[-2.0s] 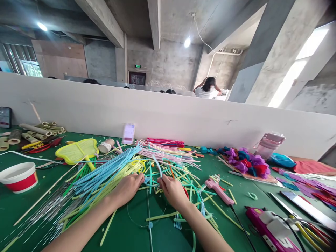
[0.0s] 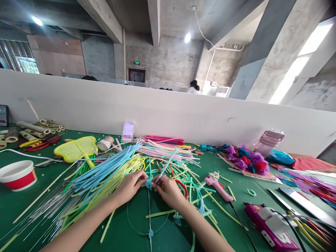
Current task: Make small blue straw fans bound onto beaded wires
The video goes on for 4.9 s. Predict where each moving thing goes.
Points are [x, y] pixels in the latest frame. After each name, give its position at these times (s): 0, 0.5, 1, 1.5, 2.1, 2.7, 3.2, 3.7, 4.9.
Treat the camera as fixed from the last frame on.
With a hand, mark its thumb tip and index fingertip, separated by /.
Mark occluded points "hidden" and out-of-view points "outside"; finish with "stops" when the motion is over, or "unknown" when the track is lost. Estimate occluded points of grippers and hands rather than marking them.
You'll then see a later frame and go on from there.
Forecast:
wire hoop on a stem with blue bindings: [150, 209] [151, 211] [151, 212] [151, 211] [152, 209] [153, 205] [155, 197] [155, 195] [147, 201]
light blue fuzzy straw: [166, 166] [152, 159] [144, 157] [136, 177] [132, 170] [118, 178] [113, 176] [112, 173] [123, 172]
left hand: [147, 179]/[147, 181] [151, 183]/[149, 185] [151, 182]/[149, 183] [151, 184]/[149, 181] [150, 176]/[148, 179] [150, 179]/[148, 178] [147, 175]/[144, 175] [146, 173]/[142, 174] [148, 175]/[150, 170]
right hand: [155, 185]/[153, 184] [153, 182]/[150, 179] [152, 181]/[151, 179] [149, 183]/[149, 184] [153, 178]/[154, 181] [156, 174]/[157, 177] [164, 168]/[164, 172] [165, 166]/[165, 171] [155, 180]/[157, 172]

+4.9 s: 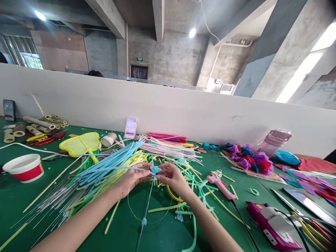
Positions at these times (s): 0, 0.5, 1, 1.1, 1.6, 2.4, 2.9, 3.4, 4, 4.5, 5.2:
wire hoop on a stem with blue bindings: [150, 196] [150, 201] [149, 205] [149, 205] [148, 204] [148, 203] [147, 202] [144, 190] [151, 168] [154, 168] [157, 171]
light blue fuzzy straw: [126, 168] [116, 176] [108, 200] [106, 205] [109, 182] [109, 177] [106, 181] [116, 200] [118, 178] [113, 182] [118, 190]
left hand: [151, 172]/[153, 166] [155, 181]/[154, 172] [152, 183]/[154, 176] [152, 182]/[154, 177] [156, 178]/[153, 173] [154, 178]/[153, 172] [139, 181]/[152, 171] [156, 168]/[152, 168] [157, 139]/[156, 142] [159, 137]/[157, 141] [165, 141]/[165, 142]
right hand: [158, 176]/[160, 168] [156, 180]/[155, 172] [156, 182]/[154, 175] [156, 182]/[154, 175] [156, 180]/[154, 173] [161, 173]/[159, 174] [157, 171]/[158, 172] [153, 163]/[156, 163] [157, 136]/[156, 139] [161, 140]/[156, 137] [166, 132]/[164, 142]

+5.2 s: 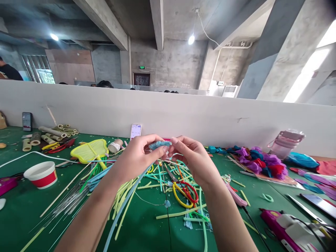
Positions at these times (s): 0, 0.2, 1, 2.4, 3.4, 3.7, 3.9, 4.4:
wire hoop on a stem with blue bindings: [164, 176] [168, 175] [169, 171] [167, 168] [175, 160] [178, 162] [175, 169] [159, 162]
light blue fuzzy straw: [129, 195] [129, 197] [136, 189] [150, 157] [161, 160] [158, 152] [148, 143] [141, 127]
left hand: [170, 147]/[170, 148] [176, 148]/[174, 149] [170, 149]/[168, 138] [153, 154]/[147, 157] [161, 199]/[164, 202] [141, 166]/[138, 171] [126, 140]/[125, 147] [116, 123]/[118, 122]
right hand: [171, 139]/[169, 148] [173, 140]/[172, 147] [173, 140]/[172, 144] [173, 138]/[172, 147] [185, 132]/[184, 138] [187, 133]/[186, 142] [180, 138]/[181, 147] [170, 140]/[170, 151]

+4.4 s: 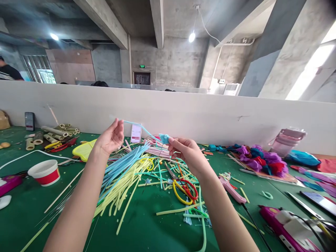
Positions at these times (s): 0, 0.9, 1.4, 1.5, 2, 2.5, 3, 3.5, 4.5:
wire hoop on a stem with blue bindings: [158, 160] [156, 163] [154, 168] [155, 168] [160, 184] [158, 177] [158, 171] [157, 171] [163, 177]
light blue fuzzy straw: [141, 125] [125, 156] [119, 143] [118, 145] [115, 128] [126, 132] [138, 136] [133, 128] [133, 166]
left hand: [117, 122]/[119, 120] [159, 146]/[160, 142] [159, 146]/[159, 148] [159, 148]/[159, 149] [153, 141]/[153, 144] [156, 142]/[155, 144] [157, 143]/[155, 144] [160, 145]/[157, 146] [161, 148]/[160, 151]
right hand: [169, 138]/[170, 149] [167, 137]/[165, 146] [163, 140]/[161, 146] [162, 141]/[162, 148] [163, 143]/[166, 155] [159, 146]/[160, 156] [158, 147]/[160, 154] [157, 148]/[159, 155] [160, 152]/[163, 158]

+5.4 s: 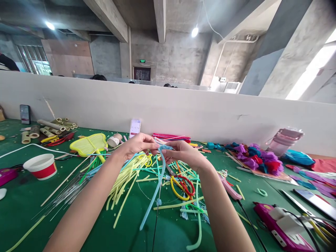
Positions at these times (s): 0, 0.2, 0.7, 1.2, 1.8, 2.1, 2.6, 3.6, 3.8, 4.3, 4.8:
wire hoop on a stem with blue bindings: [161, 176] [160, 169] [160, 156] [151, 149] [144, 144] [127, 137] [124, 162] [129, 165] [130, 168] [137, 173] [137, 174]
light blue fuzzy straw: [158, 188] [157, 181] [169, 168] [163, 165] [145, 167] [110, 138] [114, 156] [119, 163] [120, 163] [125, 168] [126, 168]
scissors with red and yellow handles: [178, 183] [178, 183] [178, 183] [178, 183] [178, 183] [178, 183] [176, 180] [168, 179] stops
left hand: [161, 148]/[157, 150] [158, 142]/[155, 145] [156, 134]/[159, 137] [158, 132]/[160, 123] [165, 133]/[167, 130] [153, 127]/[157, 124] [143, 155]/[148, 152] [145, 161]/[148, 153] [147, 163]/[149, 156] [154, 169]/[155, 166] [154, 170]/[155, 165]
right hand: [160, 152]/[158, 152] [169, 139]/[165, 147] [172, 133]/[168, 135] [162, 137]/[162, 134] [163, 138]/[162, 139] [159, 151]/[153, 157] [184, 188]/[178, 174] [169, 185]/[170, 173] [169, 185]/[170, 173] [168, 182]/[171, 169] [170, 183]/[169, 172]

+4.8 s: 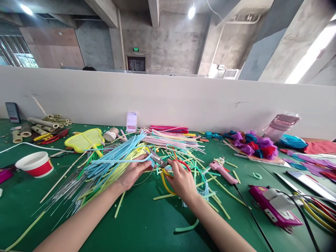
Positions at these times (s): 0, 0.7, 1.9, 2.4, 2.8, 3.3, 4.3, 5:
wire hoop on a stem with blue bindings: [134, 167] [136, 165] [141, 178] [141, 180] [141, 181] [141, 179] [141, 179] [138, 171]
light blue fuzzy straw: [123, 161] [151, 136] hidden hidden hidden hidden hidden hidden
left hand: [152, 162]/[153, 157] [155, 163]/[155, 162] [161, 178]/[163, 176] [162, 182]/[162, 180] [162, 182]/[162, 180] [161, 179]/[161, 178] [162, 178]/[160, 178] [156, 166]/[154, 170]
right hand: [169, 173]/[167, 162] [168, 175]/[167, 170] [166, 166]/[162, 169] [164, 170]/[164, 175] [162, 170]/[164, 174] [165, 167]/[164, 175] [166, 165]/[164, 174] [159, 171]/[160, 179]

